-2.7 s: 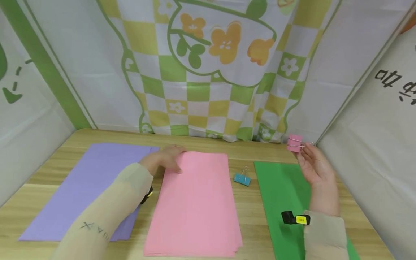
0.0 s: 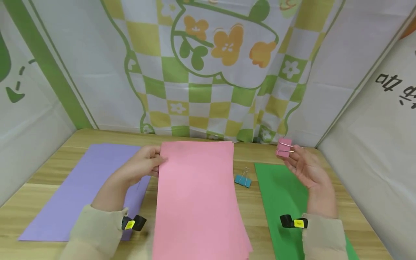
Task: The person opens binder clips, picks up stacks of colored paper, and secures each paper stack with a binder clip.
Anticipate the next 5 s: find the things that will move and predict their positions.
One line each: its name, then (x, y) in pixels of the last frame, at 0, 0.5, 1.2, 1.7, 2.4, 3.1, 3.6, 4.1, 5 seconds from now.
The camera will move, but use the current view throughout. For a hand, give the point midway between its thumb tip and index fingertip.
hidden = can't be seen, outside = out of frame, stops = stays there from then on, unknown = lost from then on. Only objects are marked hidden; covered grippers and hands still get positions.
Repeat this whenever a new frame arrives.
pink paper stack: (199, 201) (197, 199) (196, 195) (199, 196) (200, 197) (202, 197) (201, 197) (196, 193) (195, 186)
pink binder clip: (284, 148) (280, 147) (272, 156) (261, 167) (257, 168) (250, 170) (246, 170) (239, 167) (229, 160)
left hand: (166, 157) (163, 154) (160, 151) (163, 150) (165, 150) (168, 150) (167, 150) (166, 147) (169, 141)
right hand: (283, 147) (280, 148) (271, 155) (261, 166) (259, 169) (250, 168) (246, 168) (238, 165) (231, 160)

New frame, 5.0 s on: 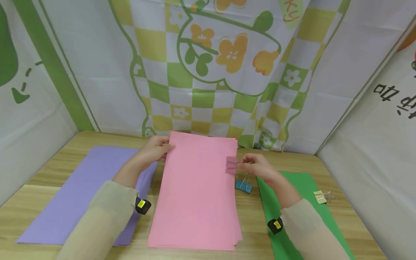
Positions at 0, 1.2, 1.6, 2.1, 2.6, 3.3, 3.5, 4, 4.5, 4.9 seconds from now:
pink paper stack: (198, 190) (198, 198) stops
pink binder clip: (231, 165) (228, 172) stops
left hand: (172, 144) (176, 154) (174, 155) (170, 156) (168, 157) (168, 159) (161, 162) (139, 169) (125, 178) (124, 179)
right hand: (232, 165) (229, 167) (229, 166) (231, 166) (234, 165) (248, 160) (251, 160) (256, 163) (257, 167) (251, 171)

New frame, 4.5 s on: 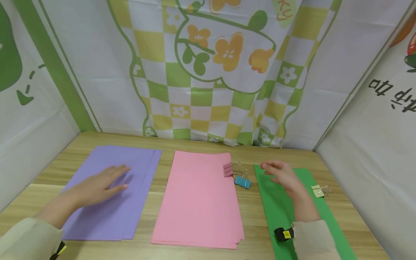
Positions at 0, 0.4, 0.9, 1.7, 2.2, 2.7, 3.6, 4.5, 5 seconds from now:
purple paper stack: (108, 201) (108, 201) (108, 201) (108, 201) (108, 201) (108, 201) (108, 201) (117, 186) (120, 185)
blue binder clip: (242, 182) (242, 182) (242, 182) (245, 184) (251, 183) (253, 181) stops
left hand: (127, 176) (126, 177) (127, 178) (127, 182) (125, 180) (116, 165) (113, 162) (106, 159) (105, 160)
right hand: (255, 164) (249, 167) (242, 168) (241, 174) (245, 176) (248, 174) stops

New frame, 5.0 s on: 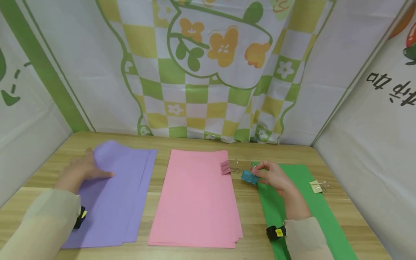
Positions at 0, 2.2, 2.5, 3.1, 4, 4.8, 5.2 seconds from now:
purple paper stack: (104, 193) hidden hidden (107, 203) (101, 180) hidden hidden
blue binder clip: (250, 177) (252, 176) (253, 175) (252, 174) (250, 163) (260, 153) (262, 148)
right hand: (246, 171) (249, 169) (249, 167) (249, 162) (252, 157) (261, 151) (264, 146)

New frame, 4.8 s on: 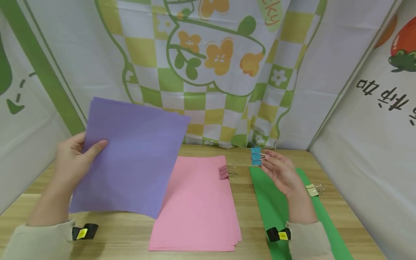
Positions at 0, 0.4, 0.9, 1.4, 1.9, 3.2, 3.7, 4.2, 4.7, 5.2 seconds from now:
purple paper stack: (129, 158) (131, 145) (158, 147) (173, 146) (183, 140) (192, 144) (194, 144) (192, 141) (182, 152) (164, 157)
blue binder clip: (256, 156) (258, 151) (253, 146) (249, 143) (243, 144) (241, 142) (237, 143) (234, 142) (224, 144) (205, 153)
left hand: (104, 137) (105, 130) (127, 133) (142, 131) (152, 128) (161, 130) (162, 131) (159, 131) (149, 130) (130, 136)
right hand: (257, 154) (260, 149) (256, 143) (249, 141) (246, 140) (246, 141) (243, 141) (239, 139) (228, 144) (212, 151)

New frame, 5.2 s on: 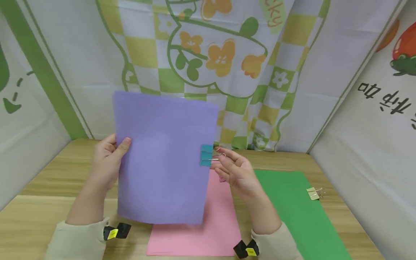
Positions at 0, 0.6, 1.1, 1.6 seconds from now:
purple paper stack: (164, 158) (134, 167) (115, 174) (113, 180)
blue binder clip: (206, 155) (177, 163) (157, 168) (152, 169)
left hand: (130, 137) (104, 142) (91, 147) (90, 152)
right hand: (213, 153) (185, 161) (163, 168) (158, 171)

